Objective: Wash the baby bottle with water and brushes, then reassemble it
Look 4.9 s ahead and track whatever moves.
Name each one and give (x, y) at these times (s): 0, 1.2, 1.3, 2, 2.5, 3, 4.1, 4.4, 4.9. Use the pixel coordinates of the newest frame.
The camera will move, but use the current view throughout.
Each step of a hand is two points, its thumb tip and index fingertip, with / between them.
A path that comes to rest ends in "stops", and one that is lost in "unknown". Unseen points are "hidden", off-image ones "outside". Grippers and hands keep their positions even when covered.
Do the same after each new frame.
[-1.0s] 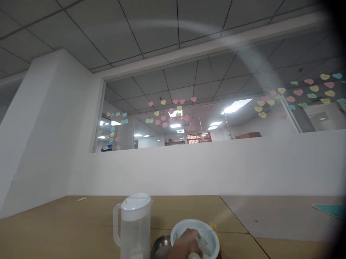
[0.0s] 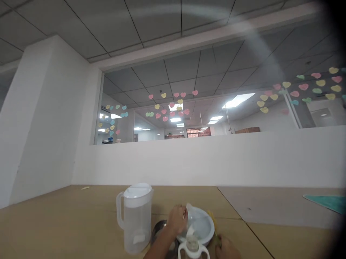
yellow sponge brush with green handle: hidden (203, 213) (205, 217) (210, 218) (200, 214) (200, 216) (204, 221) (208, 225) (214, 220)
clear dome bottle cap: hidden (184, 224) (184, 224) (186, 223) (176, 215) (174, 215) (163, 222) (167, 227) (169, 228)
bottle straw with white weight: (188, 211) (165, 226) (165, 226) (157, 240) stops
left hand: (185, 214)/(187, 215) (165, 226)/(167, 221) (165, 230)/(167, 223) (189, 229)/(191, 217) (178, 219)/(174, 207) (174, 223)/(174, 208) (166, 216)/(158, 211) (168, 231)/(166, 218) (164, 241)/(170, 219)

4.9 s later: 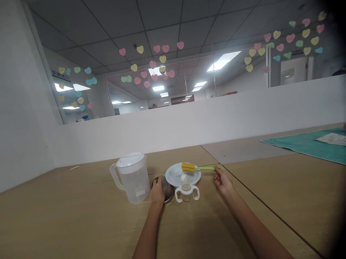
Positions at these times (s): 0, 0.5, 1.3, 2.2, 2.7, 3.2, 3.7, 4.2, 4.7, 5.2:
yellow sponge brush with green handle: (198, 168) (198, 170) (199, 168) (200, 167) (198, 168) (198, 169) (197, 168) (199, 170) (196, 173) (190, 176)
white bottle collar ring: (184, 178) (184, 178) (184, 178) (184, 178) (184, 178) (184, 178) (184, 178) (184, 178) (182, 181) (175, 181)
clear silicone nipple: hidden hidden hidden (182, 174) (169, 177) (161, 185) hidden hidden hidden hidden
right hand: (213, 167)/(217, 169) (213, 168)/(217, 169) (212, 166)/(216, 170) (214, 168)/(217, 170) (212, 167)/(217, 169) (213, 166)/(216, 167) (209, 166)/(209, 164) (208, 166)/(208, 164) (205, 166)/(205, 167) (202, 168)/(204, 171)

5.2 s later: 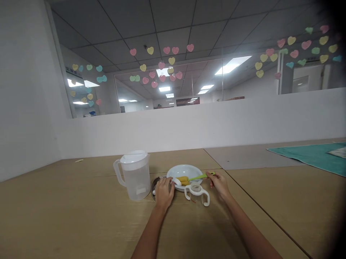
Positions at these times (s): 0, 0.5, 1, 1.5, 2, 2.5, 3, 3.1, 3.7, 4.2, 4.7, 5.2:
clear baby bottle with white handles: (196, 194) (196, 194) (196, 194) (196, 194) (196, 194) (196, 194) (196, 194) (196, 194) (196, 194) (201, 195) (201, 197) (180, 185)
yellow sponge brush with green handle: (193, 178) (192, 177) (191, 172) (192, 171) (191, 176) (208, 161) (202, 166) (203, 166) (204, 166) (204, 167) (204, 167) (207, 172)
white bottle collar ring: (177, 182) (174, 179) (171, 177) (171, 179) (171, 180) (171, 178) (165, 182) (165, 183) (164, 187) (163, 191) stops
left hand: (172, 182)/(173, 179) (177, 183)/(173, 174) (175, 181)/(169, 173) (174, 181)/(169, 173) (173, 182)/(170, 174) (173, 180)/(169, 173) (166, 184)/(165, 177) (165, 185)/(165, 178) (164, 185)/(164, 179) (203, 201)/(196, 184) (208, 211)/(203, 197) (186, 188)/(176, 174)
right hand: (206, 172)/(207, 175) (207, 173)/(208, 174) (208, 171)/(207, 171) (209, 170)/(208, 171) (207, 171)/(206, 172) (220, 167)/(221, 169) (218, 168)/(220, 169) (219, 168)/(222, 169) (220, 167)/(223, 169) (219, 168)/(222, 169) (219, 168)/(222, 170) (219, 168)/(218, 167)

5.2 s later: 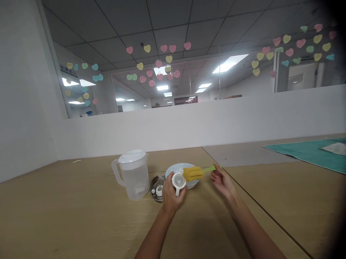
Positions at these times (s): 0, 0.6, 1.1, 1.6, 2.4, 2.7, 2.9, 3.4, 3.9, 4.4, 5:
clear baby bottle with white handles: (178, 183) (167, 177) (170, 179) (173, 181) (162, 173) (180, 187) (194, 195) stops
yellow sponge brush with green handle: (204, 170) (194, 171) (192, 175) (188, 179) (213, 163) (208, 172) (206, 179) (206, 186) (206, 181) stops
left hand: (183, 186)/(174, 173) (167, 183)/(170, 171) (169, 185)/(175, 172) (172, 186)/(179, 174) (166, 177)/(155, 166) (186, 192)/(177, 177) (197, 204)/(192, 184) (196, 205)/(188, 179) (169, 177)/(167, 173) (160, 180)/(161, 180) (164, 181)/(160, 188)
right hand: (215, 166)/(214, 165) (212, 167)/(211, 166) (206, 173)/(203, 171) (200, 181)/(197, 178) (224, 171)/(226, 173) (214, 174)/(214, 172) (208, 177)/(207, 175) (203, 181)/(201, 180) (204, 180)/(200, 180) (202, 177)/(201, 179) (199, 174)/(200, 176)

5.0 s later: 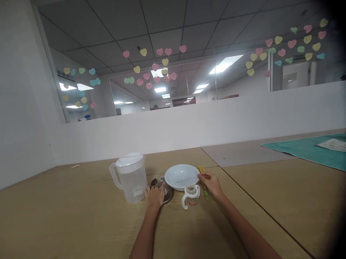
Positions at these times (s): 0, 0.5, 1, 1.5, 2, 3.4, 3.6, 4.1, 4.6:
bottle straw with white weight: hidden (156, 167) (174, 177) (177, 181) (182, 183) (181, 187) (176, 185) (173, 183) (173, 183)
left hand: (163, 184)/(159, 190) (157, 178)/(156, 173) (173, 183)/(175, 175) (174, 185)/(178, 177) (177, 189)/(182, 181) (185, 189)/(185, 186) (180, 184)/(178, 177) (174, 183)/(171, 173) (173, 184)/(171, 175)
right hand: (198, 175)/(198, 177) (201, 171)/(202, 174) (200, 172)/(200, 175) (199, 173)/(199, 174) (194, 177)/(193, 176) (207, 167)/(206, 167) (208, 166)/(207, 166) (208, 166)/(205, 165) (206, 167)/(201, 165)

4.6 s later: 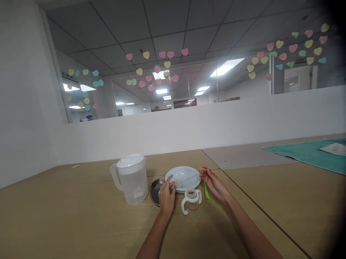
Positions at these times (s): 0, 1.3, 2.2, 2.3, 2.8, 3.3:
bottle straw with white weight: (175, 185) (175, 186) (179, 184) (179, 184) (180, 185) (182, 186)
thin wire straw brush: (190, 178) (186, 179) (181, 183) (181, 183) hidden hidden
left hand: (174, 185)/(172, 176) (175, 184)/(173, 176) (181, 184)/(178, 175) (182, 184)/(178, 175) (181, 184)/(176, 176) (183, 186)/(180, 178)
right hand: (208, 169)/(203, 167) (203, 171)/(197, 172) (186, 184)/(180, 186) (185, 187)/(179, 186) (186, 186)/(184, 175) (187, 185)/(188, 184)

